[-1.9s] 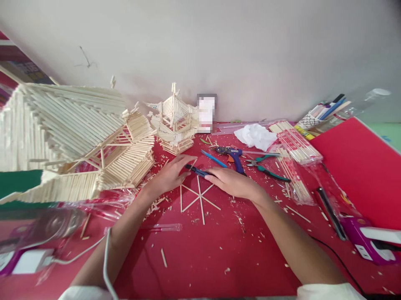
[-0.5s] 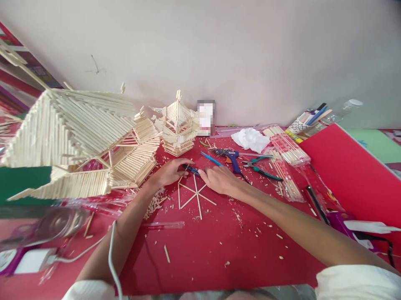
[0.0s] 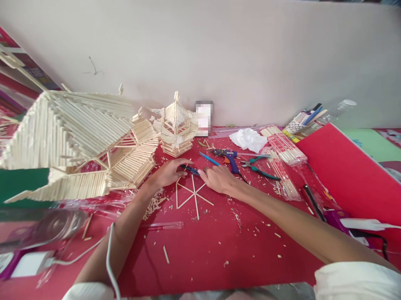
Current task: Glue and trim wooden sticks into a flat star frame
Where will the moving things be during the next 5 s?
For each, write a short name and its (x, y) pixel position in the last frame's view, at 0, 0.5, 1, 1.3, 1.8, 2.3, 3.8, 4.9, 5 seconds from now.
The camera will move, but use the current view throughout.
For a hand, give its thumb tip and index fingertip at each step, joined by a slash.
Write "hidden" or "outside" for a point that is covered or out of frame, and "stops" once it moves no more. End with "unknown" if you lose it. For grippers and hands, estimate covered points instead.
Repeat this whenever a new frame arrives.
blue cutting shears: (195, 172) (218, 173) (227, 196) (227, 193) stops
left hand: (187, 173)/(194, 165) (187, 172)/(194, 164) (183, 170)/(192, 165) (184, 170)/(192, 166) (181, 173)/(192, 167) (181, 175)/(189, 173) (173, 185)/(184, 176) (171, 180)/(179, 175) (169, 179)/(179, 175)
right hand: (199, 171)/(207, 178) (219, 177)/(226, 178) (223, 197)/(235, 192) (205, 170)/(202, 170) (202, 168)/(198, 167) (203, 187)/(194, 188) (198, 192)/(193, 190) (217, 169)/(216, 169) (222, 163)/(221, 164)

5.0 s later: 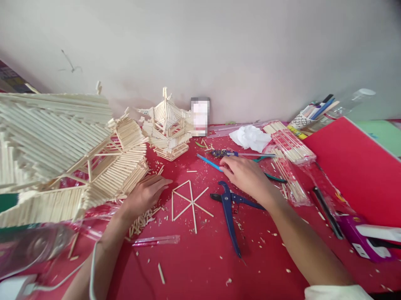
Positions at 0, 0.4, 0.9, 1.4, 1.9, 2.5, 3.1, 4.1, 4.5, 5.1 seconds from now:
blue hot glue gun: (229, 153) (229, 153) (231, 155) (238, 149) (240, 157) (198, 187) (196, 187) (208, 179) (213, 173) (212, 174)
left hand: (163, 187)/(174, 183) (158, 186)/(171, 181) (157, 187)/(171, 182) (158, 187)/(171, 182) (167, 194)/(177, 184) (170, 198)/(178, 186) stops
right hand: (221, 167)/(220, 167) (221, 166)/(217, 166) (234, 160)/(240, 161) (237, 160)/(244, 166) (231, 173)/(230, 167) (191, 194)/(199, 195) (188, 192)/(193, 192) (201, 183)/(207, 184) (205, 178)/(214, 185) (204, 177)/(212, 184)

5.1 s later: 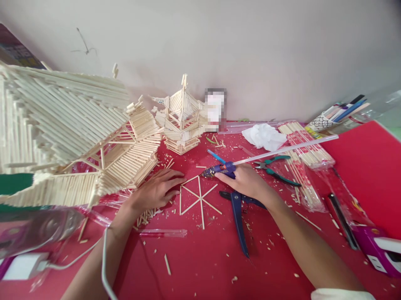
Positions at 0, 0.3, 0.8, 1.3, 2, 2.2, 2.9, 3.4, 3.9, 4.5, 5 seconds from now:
blue hot glue gun: (224, 170) (224, 170) (225, 170) (225, 170) (231, 165) (238, 156) (239, 153) stops
left hand: (179, 190)/(188, 181) (179, 190)/(188, 182) (179, 190)/(188, 182) (179, 190)/(187, 182) (178, 190)/(188, 181) (178, 190)/(187, 181) (176, 189)/(186, 179) (163, 173)/(175, 163) (158, 180)/(176, 168) stops
right hand: (215, 173)/(222, 181) (216, 173)/(222, 180) (217, 173)/(225, 182) (216, 174)/(221, 181) (224, 180)/(236, 183) (232, 170)/(241, 175) (241, 163)/(247, 161) (223, 168)/(221, 170) (245, 165)/(241, 168) (298, 174)/(293, 170) (298, 173)/(295, 164)

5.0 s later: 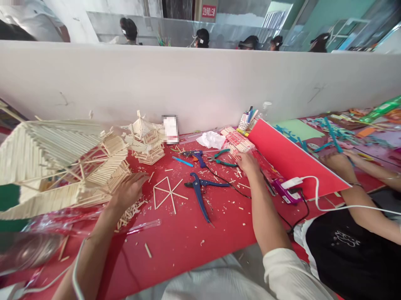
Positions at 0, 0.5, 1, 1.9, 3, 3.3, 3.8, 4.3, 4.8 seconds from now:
long wooden chopstick: hidden hidden hidden hidden (224, 150) (173, 181) (177, 174) (181, 177) (178, 180)
long wooden chopstick: hidden hidden hidden hidden (224, 149) (173, 180) (177, 173) (181, 176) (178, 179)
left hand: (137, 187)/(150, 178) (137, 187)/(150, 179) (137, 188)/(151, 179) (138, 187)/(152, 180) (140, 185)/(153, 178) (162, 191)/(165, 177) (155, 181)/(159, 178) (156, 184)/(160, 182) (157, 185)/(162, 184)

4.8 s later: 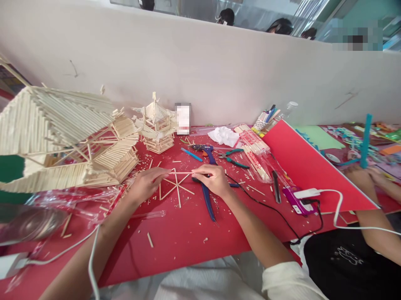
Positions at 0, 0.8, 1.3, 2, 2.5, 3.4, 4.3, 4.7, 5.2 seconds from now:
long wooden chopstick: (188, 172) (197, 162) (210, 147) (204, 151) (200, 154) (198, 157) (202, 159) (199, 155) (184, 157)
long wooden chopstick: (188, 172) (195, 161) (212, 143) (208, 149) (206, 152) (203, 156) (208, 158) (203, 152) (182, 150)
left hand: (165, 175)/(170, 174) (157, 169)/(159, 169) (150, 176)/(158, 174) (132, 184)/(148, 180) (93, 199)/(102, 194) (79, 204)/(76, 192) (185, 156)/(186, 155) (181, 152)/(183, 152) (174, 154)/(177, 157)
right hand: (191, 175)/(190, 173) (217, 160)/(215, 159) (232, 153)/(231, 151) (225, 154)/(223, 153) (222, 155)/(219, 154) (219, 157)/(215, 156) (216, 158)/(211, 157) (216, 155)/(212, 155) (187, 157)/(184, 159)

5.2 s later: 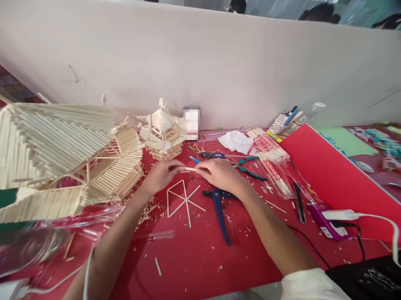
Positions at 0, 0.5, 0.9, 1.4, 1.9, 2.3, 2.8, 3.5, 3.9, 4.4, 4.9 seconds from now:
blue cutting shears: (217, 197) (217, 197) (217, 197) (217, 197) (217, 199) (237, 200) (232, 204) stops
long wooden chopstick: (194, 170) (195, 168) (196, 165) (199, 172) (208, 186) (241, 197) (222, 188) (196, 178) (194, 179) stops
long wooden chopstick: (194, 168) (192, 161) (193, 156) (196, 164) stops
left hand: (184, 168)/(186, 169) (174, 169)/(180, 169) (165, 175)/(179, 170) (171, 170)/(180, 170) (170, 171)/(178, 170) (169, 173)/(176, 173) (169, 173)/(176, 173) (173, 178)/(180, 176) (171, 176)/(180, 176) (178, 178)/(185, 176) (179, 181)/(182, 178)
right hand: (198, 171)/(193, 173) (201, 166)/(200, 170) (200, 166)/(201, 169) (205, 173)/(205, 178) (212, 189)/(213, 195) (233, 187)/(232, 193) (209, 179)/(210, 183) (202, 180)/(200, 182) (199, 179)/(198, 183) stops

